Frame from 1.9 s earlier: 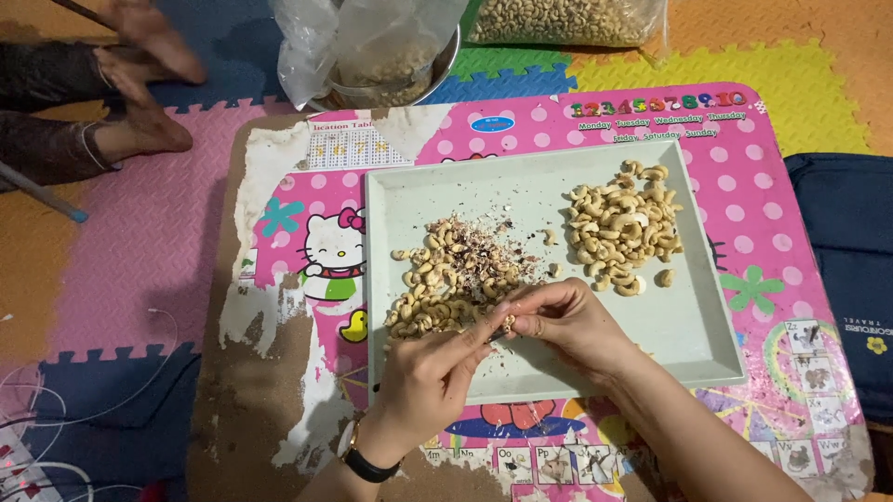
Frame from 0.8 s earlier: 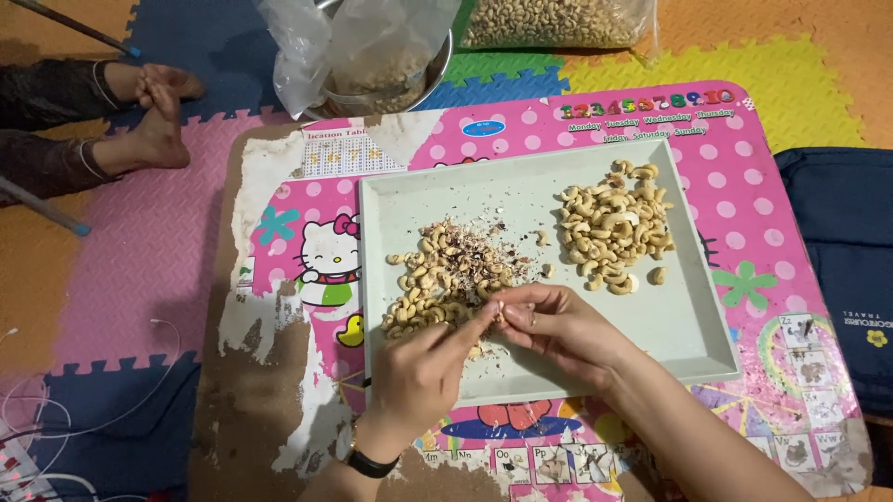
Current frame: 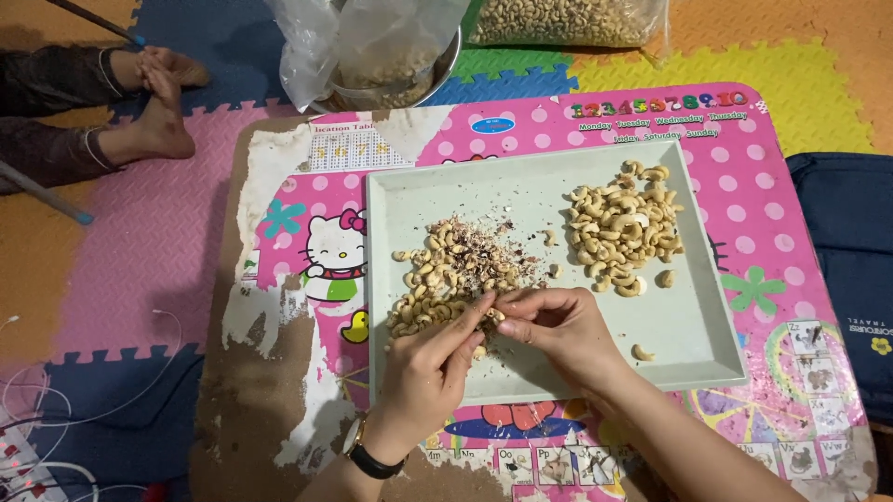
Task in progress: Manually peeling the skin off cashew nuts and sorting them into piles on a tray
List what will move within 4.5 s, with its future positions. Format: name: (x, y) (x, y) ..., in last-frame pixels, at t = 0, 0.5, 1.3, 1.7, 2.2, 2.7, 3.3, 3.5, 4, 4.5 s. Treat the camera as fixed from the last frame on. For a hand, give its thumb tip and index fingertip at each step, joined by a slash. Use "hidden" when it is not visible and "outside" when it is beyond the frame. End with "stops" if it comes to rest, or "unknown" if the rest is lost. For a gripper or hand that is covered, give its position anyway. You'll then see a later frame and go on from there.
small dark-handled peeling knife: (479, 328) (476, 325) (480, 326) (476, 323) (478, 324) (477, 325) (462, 343) (453, 348) (451, 348) (420, 334)
left hand: (471, 338)/(489, 292) (474, 330)/(487, 292) (470, 325)/(490, 294) (467, 331)/(473, 320) (471, 337)/(477, 323) (475, 334)/(485, 338) (480, 346)/(491, 363) (477, 342)/(479, 338) (474, 338)/(475, 329) (447, 320)/(451, 308)
right hand: (504, 331)/(505, 318) (509, 321)/(500, 309) (506, 325)/(506, 314) (506, 322)/(504, 311) (507, 324)/(506, 313) (505, 328)/(505, 320) (507, 324)/(504, 297) (507, 325)/(507, 294) (511, 319)/(504, 274) (537, 315)/(519, 294)

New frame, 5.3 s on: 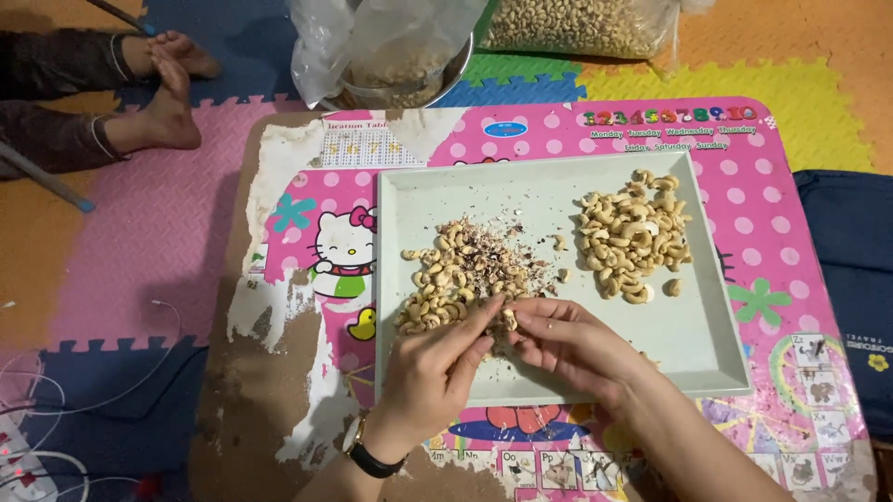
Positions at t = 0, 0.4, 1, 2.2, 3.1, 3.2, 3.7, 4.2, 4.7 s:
left hand: (484, 339)/(497, 295) (484, 339)/(506, 296) (475, 335)/(508, 301) (481, 344)/(507, 304) (482, 339)/(509, 309) (480, 336)/(508, 312) (484, 344)/(509, 299) (483, 337)/(508, 304) (483, 338)/(502, 296)

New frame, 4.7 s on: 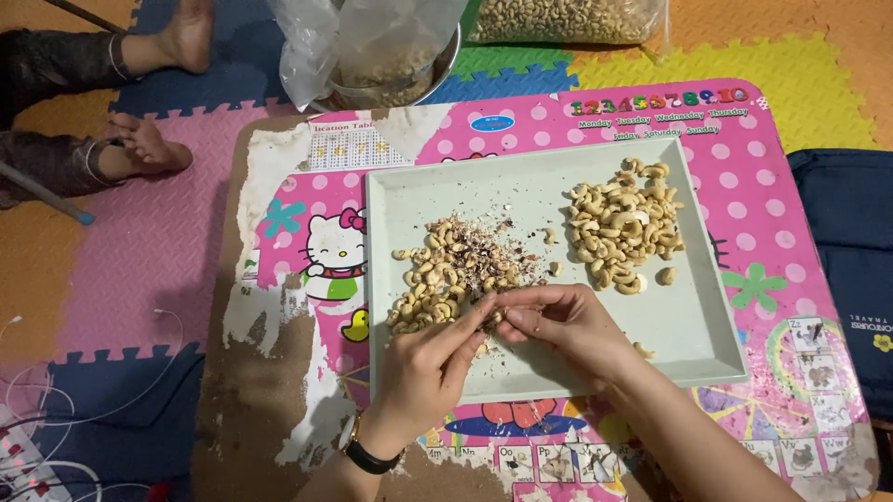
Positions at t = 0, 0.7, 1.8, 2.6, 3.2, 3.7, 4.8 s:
small dark-handled peeling knife: (481, 326) (487, 334) (491, 335) (490, 335) (480, 327) (462, 318) (480, 334)
left hand: (473, 336)/(490, 293) (483, 341)/(503, 298) (486, 341)/(503, 302) (466, 329)/(501, 298) (478, 335)/(492, 288) (469, 328)/(473, 284) (475, 346)/(495, 303)

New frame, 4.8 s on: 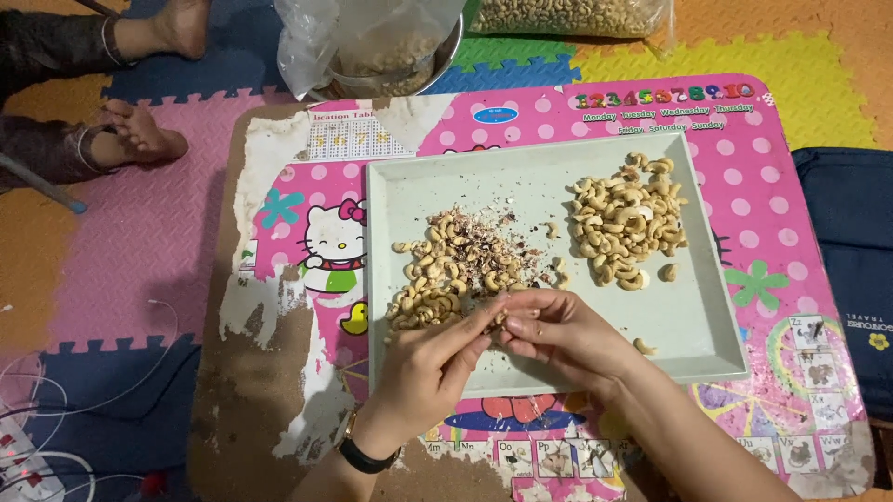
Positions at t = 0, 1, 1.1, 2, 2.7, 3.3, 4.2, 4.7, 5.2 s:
small dark-handled peeling knife: (484, 330) (488, 326) (490, 326) (486, 325) (490, 327) (490, 328) (488, 327) (464, 313) (451, 326)
left hand: (479, 342)/(501, 300) (467, 325)/(502, 294) (474, 327)/(501, 290) (476, 331)/(503, 293) (473, 331)/(500, 293) (470, 325)/(504, 293) (464, 324)/(502, 285) (460, 317)/(473, 287) (462, 329)/(464, 308)
right hand: (512, 329)/(499, 307) (516, 320)/(507, 313) (516, 322)/(502, 310) (516, 320)/(498, 310) (516, 322)/(499, 310) (517, 320)/(502, 311) (519, 313)/(503, 306) (512, 324)/(498, 298) (521, 294)/(505, 277)

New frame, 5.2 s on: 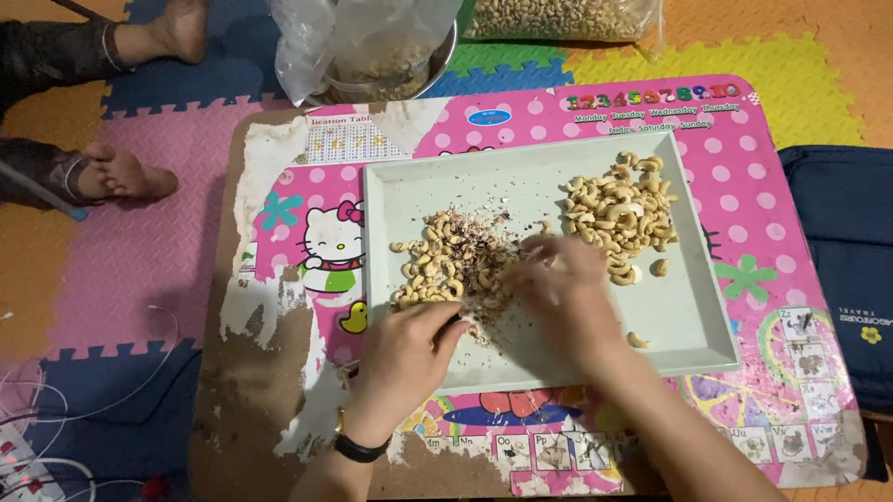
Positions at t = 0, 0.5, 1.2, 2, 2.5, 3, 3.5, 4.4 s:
small dark-handled peeling knife: (449, 322) (454, 325) (468, 319) (482, 323) (478, 320) stops
left hand: (459, 325)/(462, 305) (475, 323)/(479, 305) (472, 320)/(478, 277) (477, 329)/(498, 286) (459, 316)/(490, 280) (468, 327)/(490, 281) (458, 314)/(489, 271) (458, 319)/(489, 277)
right hand: (517, 290)/(502, 274) (521, 305)/(508, 288) (509, 314)/(492, 300) (509, 314)/(501, 305) (505, 310)/(490, 302) stops

